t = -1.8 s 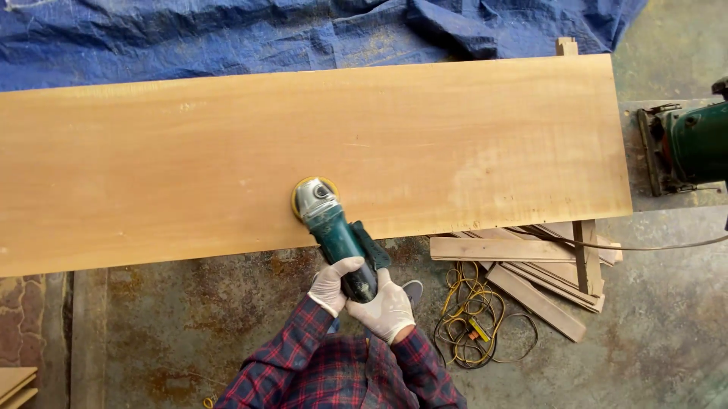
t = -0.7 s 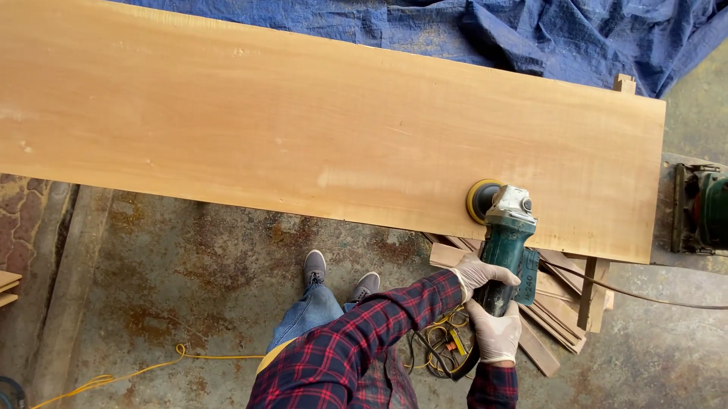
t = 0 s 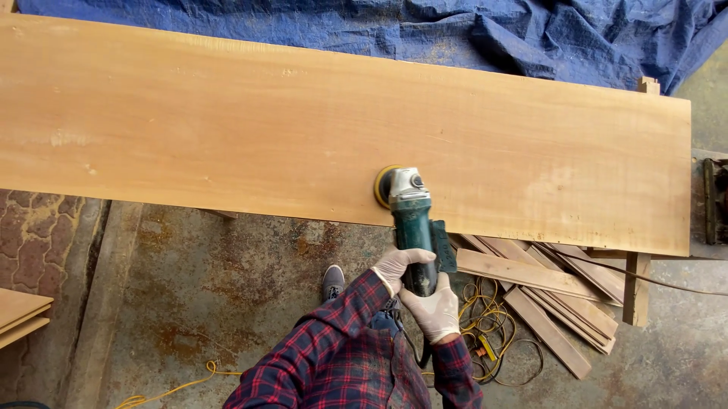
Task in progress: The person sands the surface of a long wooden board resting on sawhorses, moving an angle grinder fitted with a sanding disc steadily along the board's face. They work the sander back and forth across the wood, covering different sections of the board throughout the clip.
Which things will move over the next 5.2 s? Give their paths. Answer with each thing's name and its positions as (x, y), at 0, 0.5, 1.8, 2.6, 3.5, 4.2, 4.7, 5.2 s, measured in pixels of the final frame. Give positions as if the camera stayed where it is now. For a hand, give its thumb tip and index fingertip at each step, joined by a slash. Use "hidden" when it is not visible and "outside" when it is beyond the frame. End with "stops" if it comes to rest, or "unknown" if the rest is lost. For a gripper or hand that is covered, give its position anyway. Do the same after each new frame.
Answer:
teal angle grinder with sanding disc: (412, 227) (399, 235) (444, 250) (373, 239) (473, 254) (493, 252) (365, 233) (314, 222)
left hand: (429, 256)/(428, 242) (417, 265)/(416, 252) (458, 286)/(457, 272) (391, 267)/(391, 255) (490, 287)/(486, 270) (511, 288)/(502, 264) (382, 259)/(384, 245) (334, 245)/(340, 238)
right hand: (402, 288)/(425, 281) (390, 297)/(418, 288) (425, 312)/(449, 310) (368, 302)/(398, 289) (454, 313)/(474, 307) (470, 313)/(488, 304) (358, 294)/(383, 282) (317, 285)/(347, 260)

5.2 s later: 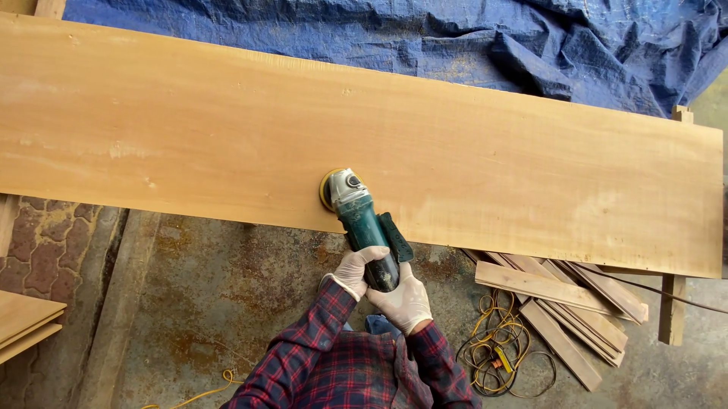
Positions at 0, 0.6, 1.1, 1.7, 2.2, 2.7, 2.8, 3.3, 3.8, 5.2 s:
teal angle grinder with sanding disc: (361, 226) (469, 228) (364, 238) (473, 253) (383, 247) (469, 266) (457, 265) (372, 261) (444, 270) (447, 265)
left hand: (382, 250)/(383, 243) (485, 261)/(481, 245) (388, 262)/(388, 253) (488, 288)/(483, 272) (407, 276)/(404, 263) (480, 301)/(477, 284) (471, 303)/(470, 288) (392, 293)/(392, 278) (461, 305)/(459, 291) (460, 303)/(459, 284)
right hand: (367, 289)/(392, 265) (445, 284)/(464, 281) (374, 301)/(398, 278) (448, 311)/(467, 313) (386, 311)/(409, 293) (441, 322)/(460, 318) (432, 327)/(454, 328) (369, 328)/(395, 309) (426, 331)/(448, 332) (423, 323)/(444, 324)

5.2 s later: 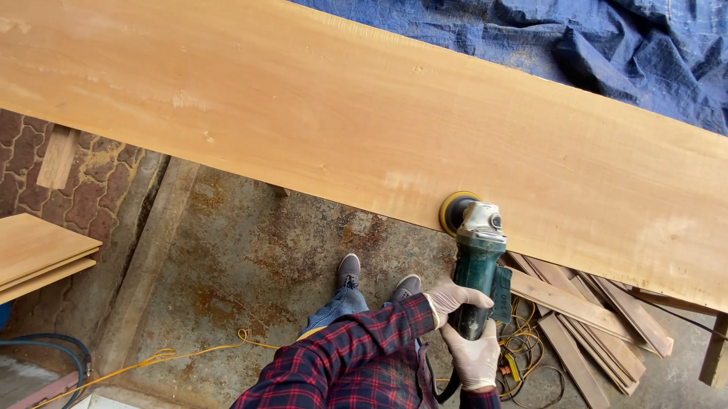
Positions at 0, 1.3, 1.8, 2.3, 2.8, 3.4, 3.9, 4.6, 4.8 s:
teal angle grinder with sanding disc: (475, 265) (439, 241) (380, 222) (506, 239) (557, 243) (468, 220) (385, 208) (525, 240) (532, 246)
left hand: (487, 305)/(487, 285) (454, 276)/(453, 263) (400, 249)/(401, 238) (521, 272)/(516, 261) (569, 280)/(562, 257) (484, 251)/(481, 234) (402, 236)/(404, 225) (535, 276)/(531, 255) (541, 282)/(538, 262)
right hand: (446, 321)/(466, 324) (422, 303)/(447, 302) (380, 287)/(408, 270) (473, 293)/(493, 293) (518, 290)/(533, 288) (444, 277)/(465, 275) (379, 271)/(404, 258) (487, 290)/(503, 286) (492, 294)/(508, 293)

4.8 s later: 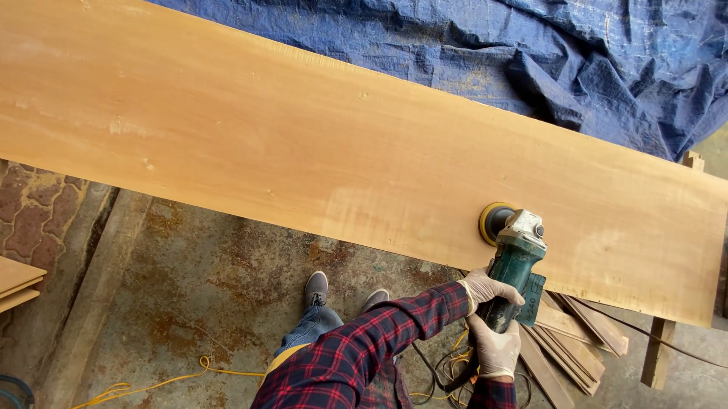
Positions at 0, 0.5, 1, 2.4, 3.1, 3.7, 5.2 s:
teal angle grinder with sanding disc: (511, 266) (445, 252) (383, 239) (523, 298) (421, 282) (522, 301) (527, 316)
left hand: (520, 302)/(516, 281) (458, 287)/(458, 272) (397, 270)/(400, 259) (548, 337)/(539, 319) (444, 310)/(440, 296) (546, 337)/(537, 321) (550, 359)/(541, 336)
right hand: (472, 312)/(488, 311) (419, 309)/(439, 306) (372, 304)/(402, 294) (512, 365)/(528, 356) (434, 352)/(454, 331) (513, 366)/(531, 353) (509, 382)/(524, 370)

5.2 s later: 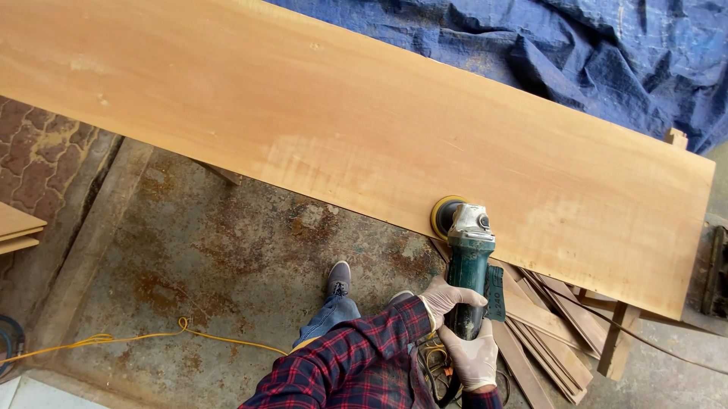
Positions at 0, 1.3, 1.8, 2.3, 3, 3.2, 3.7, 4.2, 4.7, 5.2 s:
teal angle grinder with sanding disc: (468, 265) (411, 234) (368, 217) (515, 257) (659, 305) (650, 312) (577, 278) (658, 321) (678, 326) (688, 280)
left hand: (481, 302)/(480, 285) (426, 263)/(427, 249) (386, 243)/(389, 234) (531, 291)/(527, 276) (674, 342)/(662, 330) (669, 352)/(659, 337) (600, 314)/(587, 300) (684, 360)/(673, 346) (704, 363)/(695, 352) (709, 314)/(700, 308)
right hand: (441, 325)/(463, 320) (401, 298)/(426, 286) (371, 282)/(399, 269) (490, 314)/(508, 313) (618, 346)/(627, 344) (608, 356)/(619, 359) (576, 339)/(585, 326) (626, 370)/(636, 368) (639, 366)/(646, 371) (654, 315)/(659, 324)

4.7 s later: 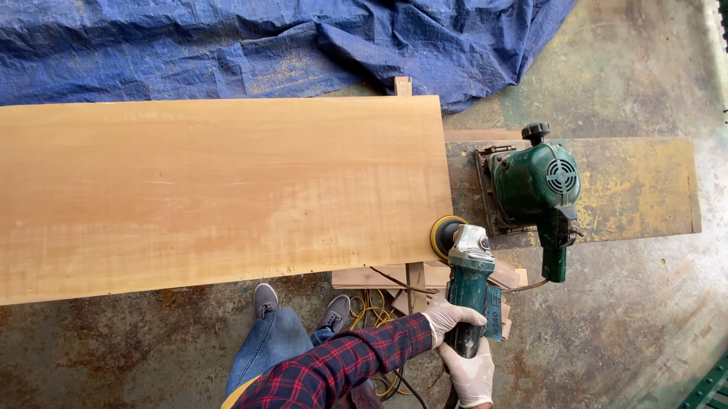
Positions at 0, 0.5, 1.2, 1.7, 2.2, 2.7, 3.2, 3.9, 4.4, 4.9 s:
teal angle grinder with sanding disc: (468, 285) (463, 237) (393, 193) (310, 181) (395, 177) (450, 199) (447, 157) (367, 147) (235, 167) (229, 162)
left hand: (482, 320)/(482, 307) (479, 267)/(479, 261) (403, 219)/(405, 208) (328, 199)/(329, 193) (407, 195)/(406, 186) (461, 220)/(458, 207) (460, 181)/(460, 179) (382, 165)/(383, 158) (251, 183)/(259, 176) (245, 177)/(254, 171)
right hand: (439, 341)/(459, 338) (435, 287)/(453, 289) (370, 244)/(392, 241) (314, 233)/(337, 215) (380, 232)/(403, 222) (422, 248)/(441, 246) (422, 205)/(440, 209) (355, 201)/(378, 201) (238, 217)/(269, 198) (233, 216)/(263, 192)

